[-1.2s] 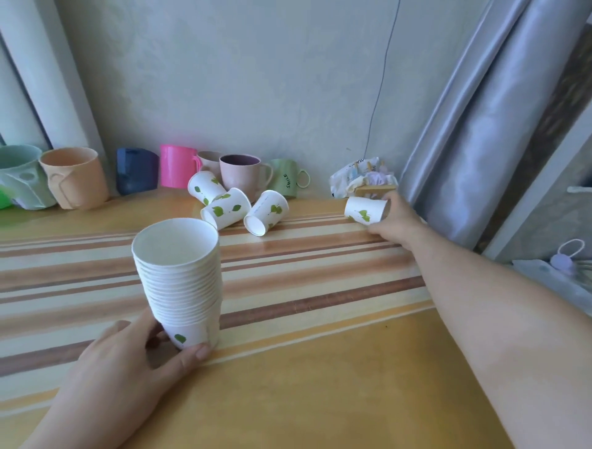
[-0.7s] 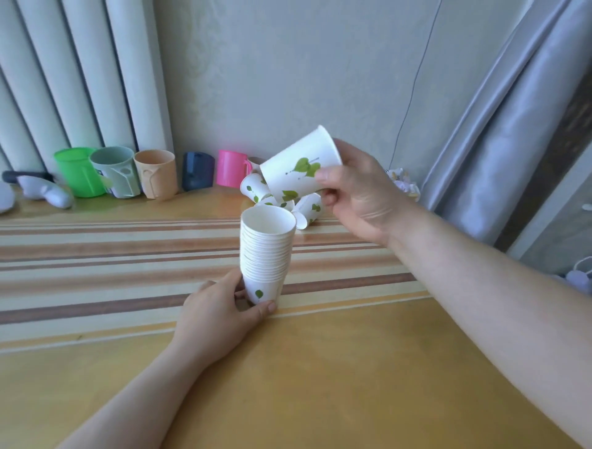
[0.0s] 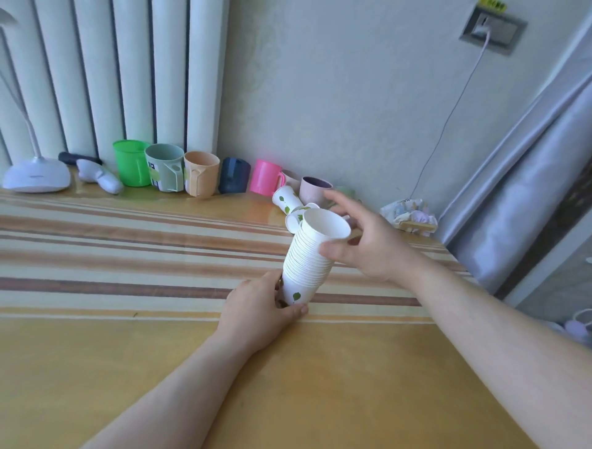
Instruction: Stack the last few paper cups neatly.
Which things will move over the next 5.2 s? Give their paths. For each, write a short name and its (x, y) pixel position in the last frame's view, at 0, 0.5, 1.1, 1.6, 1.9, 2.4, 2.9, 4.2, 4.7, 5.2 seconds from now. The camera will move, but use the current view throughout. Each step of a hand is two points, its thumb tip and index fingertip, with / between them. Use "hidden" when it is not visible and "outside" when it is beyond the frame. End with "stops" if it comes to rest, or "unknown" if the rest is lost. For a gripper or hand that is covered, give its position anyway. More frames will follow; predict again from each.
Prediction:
white paper cup with green leaves: (336, 227) (336, 227) (340, 229) (338, 177) (301, 206) hidden hidden hidden hidden hidden
white paper cup with green leaves: (297, 218) (297, 218) (297, 218) (297, 218) (297, 218) (297, 218) (311, 216) hidden hidden hidden
white paper cup with green leaves: (287, 199) (287, 199) (287, 199) (287, 199) (287, 199) (287, 199) (287, 199) (287, 199) (287, 199) (313, 232)
stack of white paper cups: (310, 259) (286, 249) (284, 249) (283, 249) (284, 252) (280, 243) stops
left hand: (304, 305)/(288, 285) (288, 289)/(262, 278) (288, 288)/(261, 281) (286, 287)/(264, 277) (289, 287)/(267, 274) (284, 283)/(261, 278) (281, 281)/(259, 276) (285, 285)/(261, 278) (288, 285)/(262, 277) (285, 285)/(259, 281)
right hand: (318, 246)/(319, 197) (339, 228)/(342, 234) (332, 229)/(355, 226) (328, 190)/(352, 158) (290, 228)/(303, 186) (321, 219)/(325, 203) (300, 218)/(302, 216) (313, 201)/(314, 201) (300, 202)/(301, 204) (295, 235)/(311, 232)

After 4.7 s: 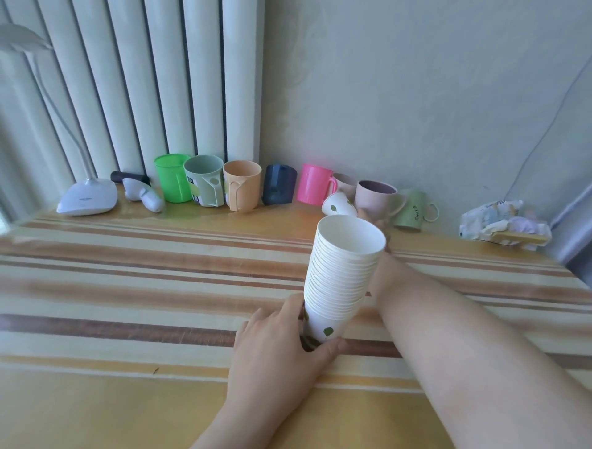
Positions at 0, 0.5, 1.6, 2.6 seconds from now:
white paper cup with green leaves: (339, 206) (376, 256) (410, 226) hidden
stack of white paper cups: (339, 277) (336, 278) (358, 307) (359, 269)
left hand: (345, 341)/(309, 322) (340, 338)/(305, 326) (360, 379)/(336, 341) (342, 365)/(333, 316)
right hand: (356, 213)/(357, 215) (352, 261)/(372, 254) (382, 286)/(378, 230) (330, 340)/(352, 317)

